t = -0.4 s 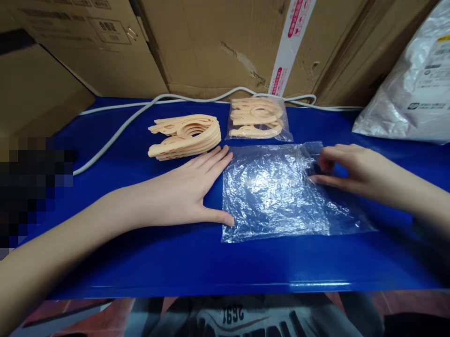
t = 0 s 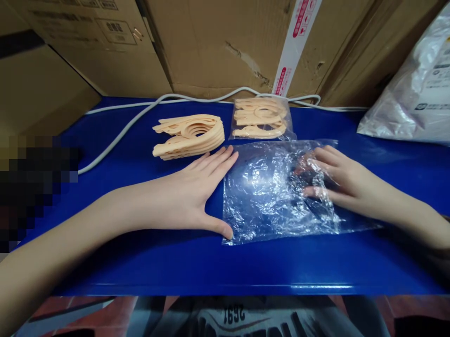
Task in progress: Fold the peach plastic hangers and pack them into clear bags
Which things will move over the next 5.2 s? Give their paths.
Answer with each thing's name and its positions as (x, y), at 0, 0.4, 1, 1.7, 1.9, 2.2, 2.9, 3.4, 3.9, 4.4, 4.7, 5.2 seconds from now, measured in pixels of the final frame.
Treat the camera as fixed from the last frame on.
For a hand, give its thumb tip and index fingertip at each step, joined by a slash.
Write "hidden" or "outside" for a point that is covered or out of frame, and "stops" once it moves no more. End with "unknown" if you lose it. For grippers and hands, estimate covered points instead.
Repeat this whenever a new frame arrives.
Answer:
clear plastic bag: (288, 192) (282, 186) (289, 191) (290, 193) (290, 194) (288, 190) (280, 189) (278, 191) (283, 194) (276, 198) stops
folded peach plastic hanger: (190, 130) (190, 130) (190, 130) (190, 130) (190, 130) (190, 130) (190, 130) (197, 129) (195, 127) (197, 131) (246, 180) (272, 182)
left hand: (232, 234)/(239, 153) (248, 246)/(262, 153) (247, 245)/(263, 164) (244, 243)/(256, 162) (246, 243)/(252, 161) (249, 245)/(247, 161) (235, 158)/(225, 115) (213, 139)/(194, 117) (216, 150)/(198, 113) (224, 160)/(203, 113) (258, 206)/(264, 150) (253, 204)/(264, 145)
right hand: (303, 195)/(294, 179) (298, 208)/(287, 147) (300, 222)/(277, 167) (301, 219)/(284, 160) (303, 222)/(283, 162) (308, 218)/(288, 157) (319, 216)/(297, 169) (320, 215)/(299, 169) (337, 177)/(315, 170) (354, 168)/(332, 175) (312, 204)/(284, 190) (314, 193)/(291, 181)

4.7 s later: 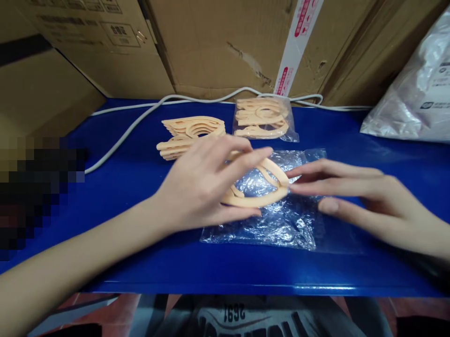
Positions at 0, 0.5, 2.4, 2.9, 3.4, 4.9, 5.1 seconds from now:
folded peach plastic hanger: (247, 180) (273, 182) hidden (314, 182) (292, 178) (258, 172) (255, 172)
left hand: (260, 206)/(265, 151) (255, 205)/(265, 146) (252, 198)/(254, 156) (252, 201)/(255, 158) (251, 201)/(261, 182) (246, 187)/(248, 155) (246, 188)/(247, 156)
right hand: (313, 204)/(285, 190) (316, 193)/(292, 181) unknown

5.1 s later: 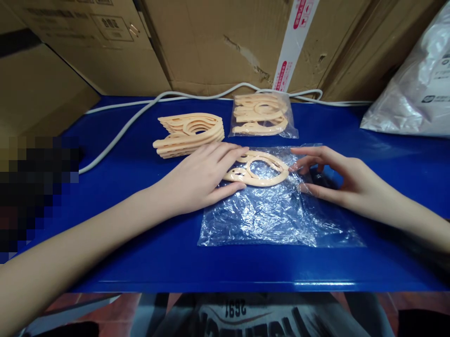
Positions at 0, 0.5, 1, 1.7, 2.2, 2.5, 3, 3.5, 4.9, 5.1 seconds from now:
folded peach plastic hanger: (190, 129) (190, 129) (190, 129) (195, 127) (195, 124) (233, 157) (268, 217) (274, 194) hidden (333, 195)
left hand: (246, 185)/(246, 152) (245, 182)/(247, 152) (243, 172)/(242, 137) (209, 134)/(190, 108) (219, 140)/(190, 115) (252, 190)/(230, 132) (284, 260)/(283, 185) (270, 229)/(278, 157) (235, 230)/(254, 171) (236, 230)/(255, 171)
right hand: (301, 188)/(288, 152) (299, 188)/(286, 152) (300, 194)/(283, 153) (305, 202)/(286, 153) (310, 199)/(291, 152) (332, 191)/(305, 167) (312, 230)/(294, 209) (312, 196)/(301, 179) unknown

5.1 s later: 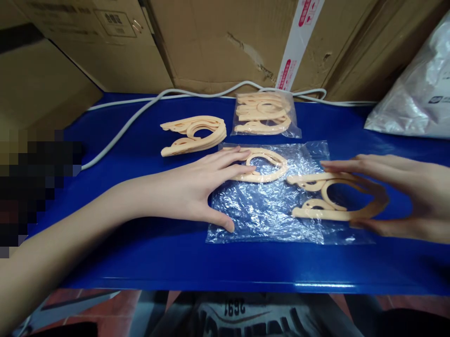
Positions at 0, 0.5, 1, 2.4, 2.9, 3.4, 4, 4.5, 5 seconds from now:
clear plastic bag: (283, 192) (283, 192) (282, 192) (282, 193) (283, 193) (282, 195) (283, 199) stops
folded peach plastic hanger: (337, 197) (307, 202) (299, 203) (258, 207) (256, 208) (253, 208) (253, 211) (252, 211) (250, 213)
left hand: (237, 230)/(258, 170) (244, 228)/(263, 173) (250, 236)/(263, 180) (253, 238)/(266, 172) (253, 240)/(269, 156) (246, 236)/(266, 141) (236, 232)/(267, 134) (236, 239)/(268, 145) (214, 157)/(197, 108)
right hand: (353, 212)/(326, 165) (325, 222)/(295, 172) (323, 217)/(296, 164) (322, 202)/(290, 164) (327, 209)/(291, 170) (329, 215)/(291, 172) (328, 221)/(289, 174) (327, 217)/(289, 173) (325, 184)/(297, 163)

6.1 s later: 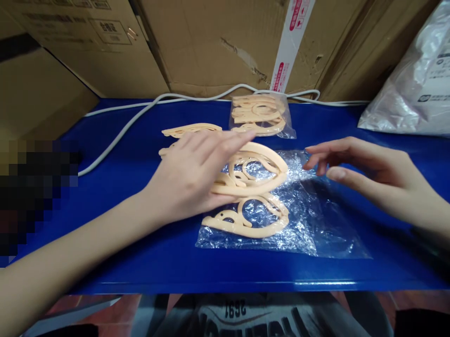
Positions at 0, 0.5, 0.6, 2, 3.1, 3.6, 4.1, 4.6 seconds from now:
folded peach plastic hanger: (243, 168) (276, 198) (279, 193) (350, 184) (293, 179) (276, 171) (260, 171) (253, 170)
left hand: (247, 193)/(256, 136) (271, 232)/(289, 163) (267, 227)/(283, 157) (226, 166)/(231, 161) (217, 161)/(220, 159) (216, 159)/(219, 153) (211, 158)/(220, 153) (219, 156)/(221, 150)
right hand: (325, 173)/(307, 156) (309, 203)/(291, 168) (310, 198)/(293, 165) (347, 198)/(331, 163) (311, 200)/(295, 147) (300, 193)/(287, 149) (297, 179)/(287, 148) (291, 178)/(277, 158)

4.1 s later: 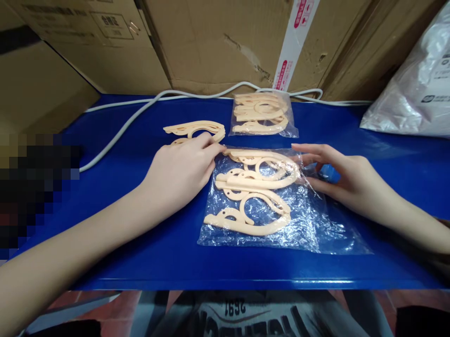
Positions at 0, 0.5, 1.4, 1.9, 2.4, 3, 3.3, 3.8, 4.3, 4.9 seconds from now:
clear plastic bag: (277, 198) (276, 198) (275, 198) (273, 196) (274, 197) (279, 186) (277, 188) stops
folded peach plastic hanger: (262, 169) (255, 169) (253, 170) (252, 168) (254, 168) (259, 160) stops
folded peach plastic hanger: (194, 134) (194, 134) (194, 134) (194, 134) (194, 134) (194, 134) (194, 134) (200, 134) (199, 136) (205, 122)
left hand: (213, 155)/(222, 151) (221, 153)/(222, 148) (221, 158)/(221, 150) (223, 152)/(220, 148) (226, 187)/(214, 175) (233, 170)/(222, 172) (231, 165)/(216, 168) (216, 142)/(204, 113) (216, 145)/(198, 120) (230, 149)/(207, 96)
right hand: (299, 178)/(289, 147) (294, 176)/(279, 157) (295, 171)/(284, 152) (295, 173)/(284, 151) (305, 172)/(292, 149) (304, 174)/(291, 150) (302, 178)/(288, 147) (298, 187)/(288, 144) (299, 190)/(287, 145) (323, 154)/(313, 130)

